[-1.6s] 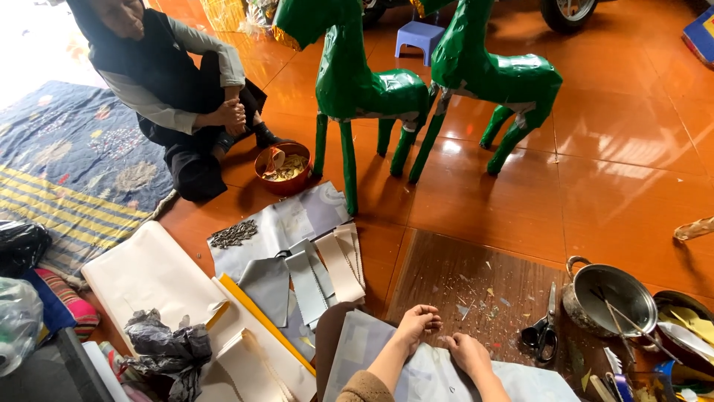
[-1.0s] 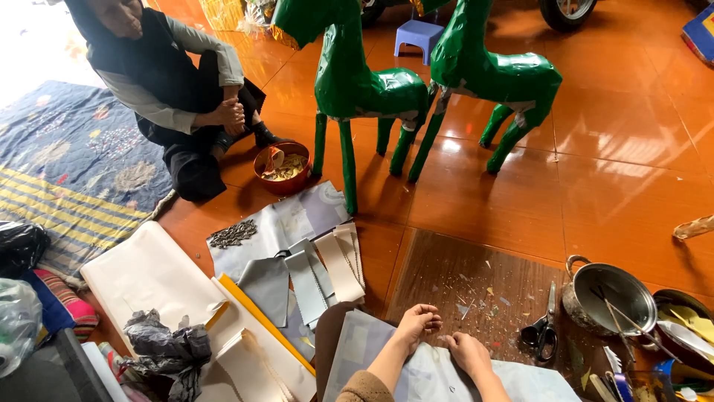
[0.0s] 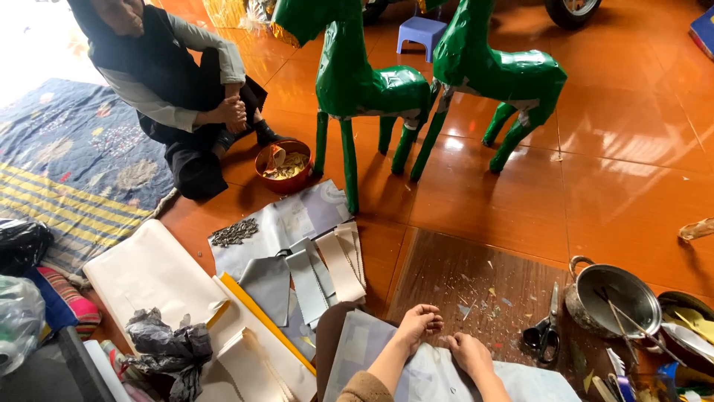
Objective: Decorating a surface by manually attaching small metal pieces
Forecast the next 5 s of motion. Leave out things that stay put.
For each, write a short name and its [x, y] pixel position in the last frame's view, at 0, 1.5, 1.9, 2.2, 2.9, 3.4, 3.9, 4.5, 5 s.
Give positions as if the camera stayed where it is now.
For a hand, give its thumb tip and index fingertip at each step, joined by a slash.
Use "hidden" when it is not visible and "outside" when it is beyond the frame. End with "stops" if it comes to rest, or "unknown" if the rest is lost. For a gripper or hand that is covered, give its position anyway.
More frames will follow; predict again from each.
pale blue-gray patterned paper sheet: [431, 376] [432, 371] [432, 370] [430, 370] [431, 373] [429, 374] [429, 373] outside outside
left hand: [434, 315]/[437, 311] [434, 313]/[436, 310] [433, 313]/[435, 311] [433, 313]/[434, 310] [433, 312]/[434, 309] [433, 312]/[434, 310] [432, 313]/[434, 310] [427, 313]/[429, 310] [448, 353]/[458, 344]

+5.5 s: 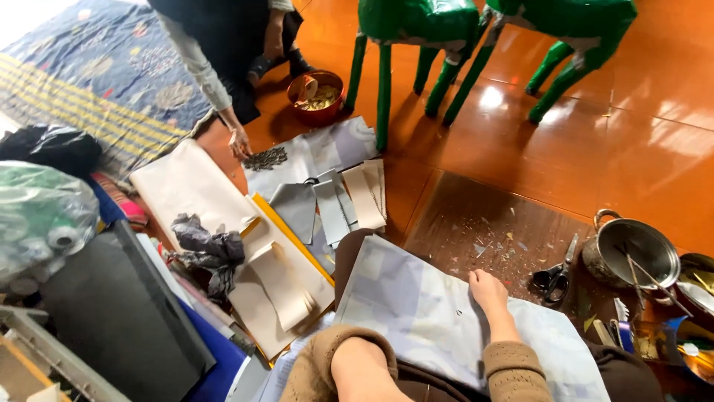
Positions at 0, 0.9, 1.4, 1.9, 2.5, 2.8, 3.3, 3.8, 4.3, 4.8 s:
pale blue-gray patterned paper sheet: [446, 324] [433, 315] [420, 305] [426, 307] [426, 305] [424, 306] [427, 307] [430, 313] [427, 306] [433, 315]
left hand: outside/[449, 391] [454, 267]/[449, 262] [455, 276]/[454, 276] stops
right hand: [473, 274]/[472, 285] [466, 274]/[469, 282] [459, 273]/[462, 281] [459, 274]/[461, 281] [458, 273]/[460, 279] [458, 274]/[459, 280] [460, 273]/[463, 284] stops

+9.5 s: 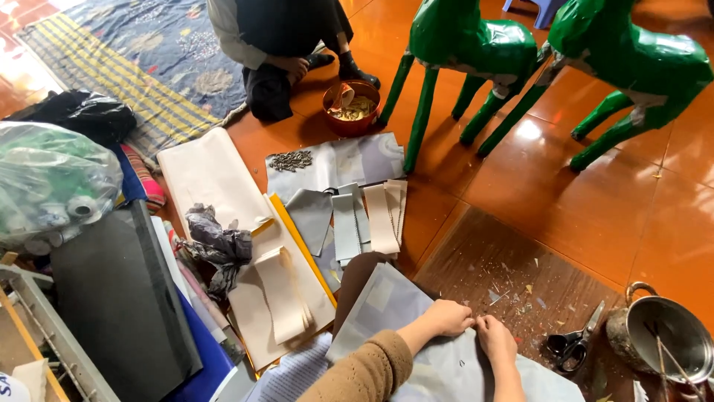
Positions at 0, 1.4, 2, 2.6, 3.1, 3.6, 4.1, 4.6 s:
pale blue-gray patterned paper sheet: [440, 358] [433, 341] [439, 359] [439, 354] [439, 346] [433, 340] [438, 348] [437, 347]

